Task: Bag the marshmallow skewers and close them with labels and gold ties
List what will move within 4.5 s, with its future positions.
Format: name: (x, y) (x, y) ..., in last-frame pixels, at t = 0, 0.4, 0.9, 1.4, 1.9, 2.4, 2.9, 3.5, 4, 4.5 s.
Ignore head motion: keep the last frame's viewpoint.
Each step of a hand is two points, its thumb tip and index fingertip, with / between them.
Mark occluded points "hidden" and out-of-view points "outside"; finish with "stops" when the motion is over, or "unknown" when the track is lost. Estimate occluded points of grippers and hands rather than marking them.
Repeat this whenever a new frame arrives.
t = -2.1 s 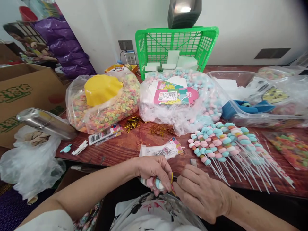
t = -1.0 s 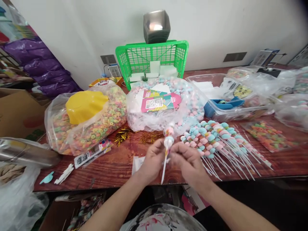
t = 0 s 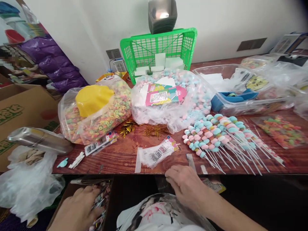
marshmallow skewer: hidden hidden hidden (223, 131) (188, 148) (187, 151) (184, 154) (182, 155) (180, 159) (181, 155)
left hand: (99, 201)/(102, 194) (168, 152)/(170, 152) (160, 151)/(162, 154) (156, 155)/(159, 157) (158, 151)/(156, 156) (159, 152)/(154, 155) (159, 153)/(156, 157) (159, 155)/(157, 160) (161, 156)/(159, 161) (160, 156)/(159, 161)
right hand: (173, 179)/(168, 183) (203, 159)/(200, 159) (234, 145)/(230, 148) (239, 148)/(235, 143) (209, 156)/(203, 153) (210, 159)/(204, 156) (209, 161)/(201, 159) (208, 162)/(200, 161) (205, 165)/(197, 164) (204, 155)/(199, 156)

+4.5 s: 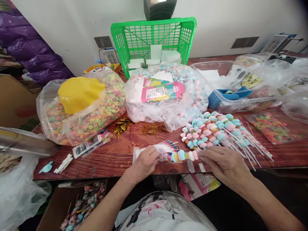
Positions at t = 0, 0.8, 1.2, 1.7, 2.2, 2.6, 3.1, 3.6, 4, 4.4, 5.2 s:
marshmallow skewer: (181, 155) (171, 156) (169, 155) (176, 165) (177, 166) (175, 168) (177, 170) (173, 165) (173, 164) (170, 166) (172, 169)
clear printed candy bag: (160, 157) (160, 156) (161, 153) (168, 165) (170, 168) (170, 168) (173, 169) (172, 166) (173, 163) (171, 166) (173, 167)
left hand: (158, 157)/(158, 162) (161, 156)/(166, 152) (167, 158)/(167, 156) (185, 178)/(177, 172) (185, 183)/(178, 170) (179, 173)/(178, 166) (180, 172)/(183, 164) (184, 180)/(179, 145) (189, 178)/(184, 168) (185, 182)/(178, 174) (178, 159)/(174, 169)
right hand: (205, 155)/(200, 156) (195, 160)/(188, 159) (194, 167)/(186, 163) (203, 174)/(195, 169) (199, 167)/(194, 169) (199, 174)/(193, 174) (195, 177)/(191, 179) (189, 164)/(184, 165) (193, 157)/(187, 161) (198, 159)/(187, 164) (185, 153)/(182, 161)

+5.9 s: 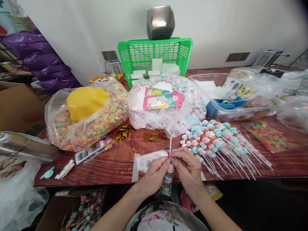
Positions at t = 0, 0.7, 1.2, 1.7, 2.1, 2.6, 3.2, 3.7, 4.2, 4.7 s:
marshmallow skewer: (167, 180) (167, 185) (154, 197) (139, 189) (140, 189) (141, 189) (141, 179) (135, 184) (136, 183) (146, 182)
clear printed candy bag: (167, 181) (167, 186) (153, 200) (138, 190) (139, 190) (140, 190) (140, 181) (134, 186) (135, 184) (146, 184)
left hand: (172, 161)/(173, 172) (177, 169)/(172, 181) (171, 182)/(163, 194) (156, 174)/(153, 182) (154, 177)/(151, 190) (153, 173)/(152, 184) (151, 159)/(151, 167) (145, 165)/(146, 172) (144, 164)/(146, 170) (165, 156)/(165, 165)
right hand: (172, 157)/(170, 159) (182, 150)/(184, 153) (173, 173)/(170, 177) (161, 174)/(151, 173) (163, 148)/(163, 152) (168, 137)/(168, 140) (173, 137)/(169, 141) (168, 140)/(168, 142) (168, 137)/(166, 140) (169, 158)/(160, 154)

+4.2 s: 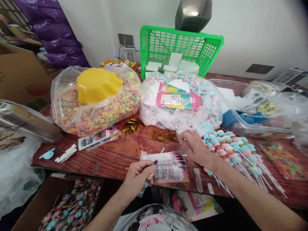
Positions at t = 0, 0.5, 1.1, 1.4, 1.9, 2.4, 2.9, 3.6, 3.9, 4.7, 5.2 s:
marshmallow skewer: (145, 184) (158, 187) (175, 190) (184, 192) (180, 219) (172, 150) (193, 156) hidden hidden hidden hidden
clear printed candy bag: (144, 186) (157, 188) (174, 192) (183, 193) (179, 219) (170, 149) (193, 157) hidden hidden hidden hidden
gold twist tie: hidden (178, 156) (191, 172) (196, 182) hidden hidden hidden hidden hidden hidden hidden
left hand: (157, 166)/(157, 172) (181, 162)/(180, 171) (193, 173)/(186, 182) (201, 182)/(194, 191) (204, 230)/(201, 230) (201, 168)/(214, 164) (190, 147)/(191, 149) (136, 186)/(137, 187) (171, 174)/(176, 173) (172, 169)/(173, 169) (172, 163)/(172, 167)
right hand: (184, 140)/(181, 143) (185, 165)/(176, 159) (198, 176)/(195, 172) (199, 184)/(197, 190) outside (202, 158)/(203, 163) (198, 162)/(198, 170) (182, 199)/(173, 200) (233, 184)/(225, 181) (251, 154)/(252, 152) (246, 182)/(240, 184)

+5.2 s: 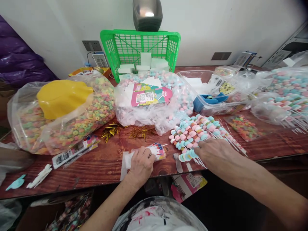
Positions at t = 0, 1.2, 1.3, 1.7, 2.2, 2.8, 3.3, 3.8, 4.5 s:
marshmallow skewer: (189, 155) (188, 155) (185, 147) (172, 154) (167, 161) (166, 166) (166, 166) (161, 163) (154, 159)
clear printed candy bag: (154, 153) (150, 155) (150, 155) (149, 154) (149, 160) (158, 167) (162, 167) (159, 164) (153, 160)
left hand: (151, 157)/(152, 160) (147, 157)/(147, 160) (147, 157)/(146, 159) (146, 157)/(143, 159) (146, 159)/(146, 163) (172, 178)/(169, 169) (178, 179)/(168, 171) (175, 177)/(174, 174) (158, 146)/(156, 151)
right hand: (207, 153)/(203, 157) (208, 148)/(206, 152) (209, 145)/(205, 149) (191, 158)/(187, 159) (189, 158)/(183, 161) (193, 162)/(182, 163) (179, 167)/(177, 171) (168, 172)/(165, 174) (168, 149)/(161, 143)

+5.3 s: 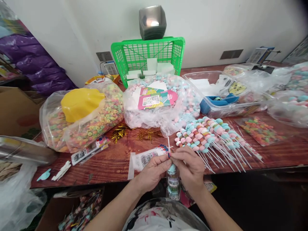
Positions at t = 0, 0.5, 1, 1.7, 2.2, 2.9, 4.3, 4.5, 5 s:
marshmallow skewer: (172, 178) (153, 190) (133, 184) (112, 177) (121, 178) (151, 173) (143, 182) (143, 180) (137, 198)
clear printed candy bag: (173, 181) (150, 194) (131, 186) (111, 178) (120, 181) (150, 175) (142, 185) (142, 182) (134, 199)
gold twist tie: hidden hidden hidden hidden (145, 134) (159, 155) (154, 168) (154, 169) hidden
left hand: (174, 162)/(181, 161) (168, 175)/(167, 184) unknown
right hand: (175, 157)/(170, 159) (175, 168)/(165, 168) (160, 162)/(151, 161) (136, 141)/(136, 144) (147, 133)/(147, 136) (165, 154)/(155, 154) (164, 168)/(156, 174) (159, 166)/(158, 172) (157, 194)/(151, 197)

